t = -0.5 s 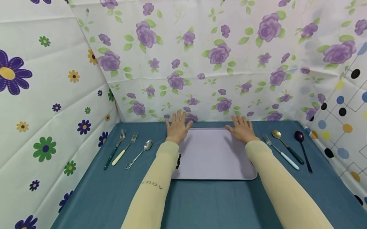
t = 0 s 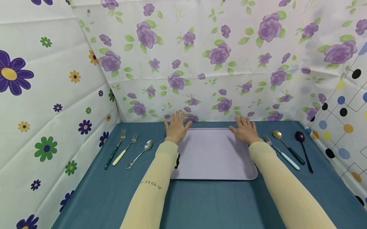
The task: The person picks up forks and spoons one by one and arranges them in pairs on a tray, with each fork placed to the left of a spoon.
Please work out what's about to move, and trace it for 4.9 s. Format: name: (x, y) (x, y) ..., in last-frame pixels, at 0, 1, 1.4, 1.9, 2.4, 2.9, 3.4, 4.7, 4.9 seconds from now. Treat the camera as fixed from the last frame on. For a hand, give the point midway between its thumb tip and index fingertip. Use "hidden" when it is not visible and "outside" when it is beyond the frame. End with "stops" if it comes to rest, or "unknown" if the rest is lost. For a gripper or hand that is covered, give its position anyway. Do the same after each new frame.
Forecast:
right hand: (229, 122) (235, 125) (237, 128) (240, 131) (241, 134) (241, 137) (242, 139) (242, 142) (242, 142)

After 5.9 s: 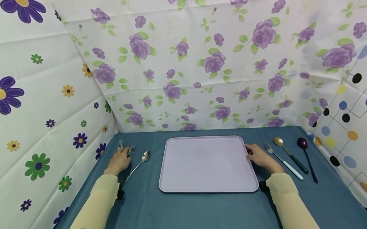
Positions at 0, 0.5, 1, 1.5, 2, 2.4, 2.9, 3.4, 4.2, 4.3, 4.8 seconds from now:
fork with cream handle: (124, 160) (124, 160) (125, 159) (124, 161) (124, 160) (126, 158) (134, 154) (142, 152) (151, 156) (153, 156) (159, 156)
left hand: (128, 151) (127, 153) (126, 155) (125, 156) (125, 156) (128, 153) (137, 148) (143, 146) (152, 150) (154, 150) (159, 151)

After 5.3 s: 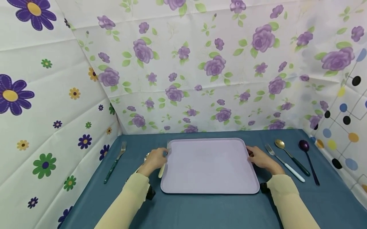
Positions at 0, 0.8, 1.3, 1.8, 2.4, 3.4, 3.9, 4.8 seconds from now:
fork with cream handle: (165, 160) (172, 161) (174, 163) stops
left hand: (166, 153) (172, 156) (174, 158) (174, 160) (174, 159) (174, 158) (171, 153) (152, 151)

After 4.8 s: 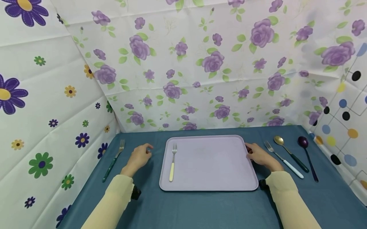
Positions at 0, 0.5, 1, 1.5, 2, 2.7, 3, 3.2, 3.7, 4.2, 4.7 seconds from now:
silver spoon with ornate handle: (138, 165) (138, 165) (138, 165) (138, 165) (138, 165) (140, 162) (145, 159) (149, 157) (156, 157) (161, 157) (170, 157)
left hand: (151, 150) (145, 154) (141, 162) (140, 163) (140, 163) (143, 160) (148, 157) (151, 155) (158, 154) (163, 153) (170, 154)

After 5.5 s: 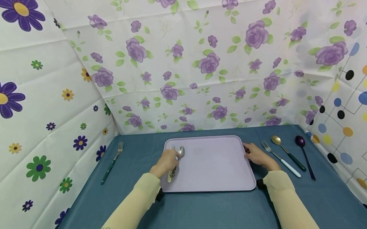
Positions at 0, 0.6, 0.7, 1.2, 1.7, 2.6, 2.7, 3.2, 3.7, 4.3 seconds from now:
left hand: (176, 159) (176, 160) (177, 160) (176, 164) (176, 164) (177, 163) (177, 162) (177, 157) (172, 150) (166, 146)

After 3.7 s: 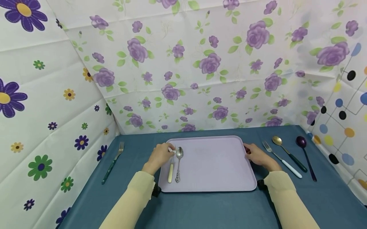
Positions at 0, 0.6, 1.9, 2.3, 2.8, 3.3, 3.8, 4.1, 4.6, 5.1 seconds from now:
left hand: (173, 150) (167, 146) (157, 145) (153, 145) (147, 144) (138, 145) (131, 145) (126, 144) (123, 146) (119, 150)

